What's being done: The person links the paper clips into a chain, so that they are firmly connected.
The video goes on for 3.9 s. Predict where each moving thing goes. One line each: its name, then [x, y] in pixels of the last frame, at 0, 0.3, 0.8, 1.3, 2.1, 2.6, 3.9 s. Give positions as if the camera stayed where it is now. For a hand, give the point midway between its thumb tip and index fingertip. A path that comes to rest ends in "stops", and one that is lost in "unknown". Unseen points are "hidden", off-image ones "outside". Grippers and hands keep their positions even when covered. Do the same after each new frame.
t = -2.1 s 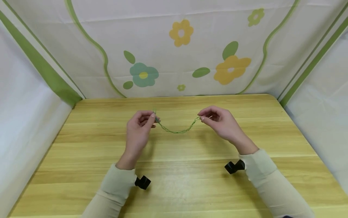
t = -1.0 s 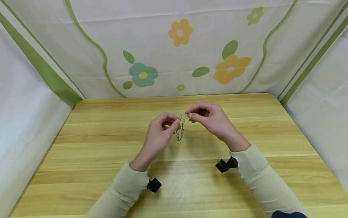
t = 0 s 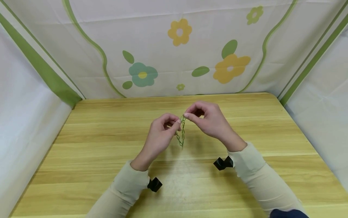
left hand: [181, 122] [181, 123] [182, 125] [180, 125] [178, 126] [177, 129] [176, 121]
right hand: [185, 116] [185, 116] [184, 120] [184, 124] [187, 123] [192, 125] [192, 120]

